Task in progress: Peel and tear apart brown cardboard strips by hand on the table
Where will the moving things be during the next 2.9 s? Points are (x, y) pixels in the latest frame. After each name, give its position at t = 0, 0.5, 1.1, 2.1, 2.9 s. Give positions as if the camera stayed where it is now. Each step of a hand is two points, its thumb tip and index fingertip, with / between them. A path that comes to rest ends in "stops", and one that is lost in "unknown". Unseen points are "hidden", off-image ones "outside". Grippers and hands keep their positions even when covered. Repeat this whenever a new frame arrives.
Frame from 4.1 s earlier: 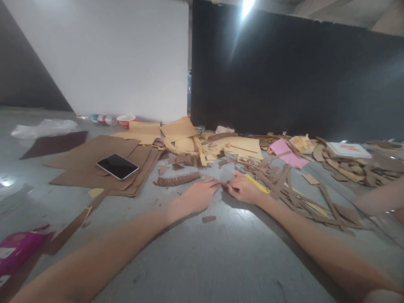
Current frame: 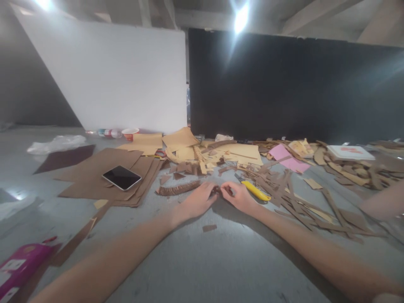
left hand: (218, 195)/(219, 193) (217, 191)/(214, 197) (217, 190)/(215, 197) (219, 186)/(219, 193) (220, 189)/(219, 193)

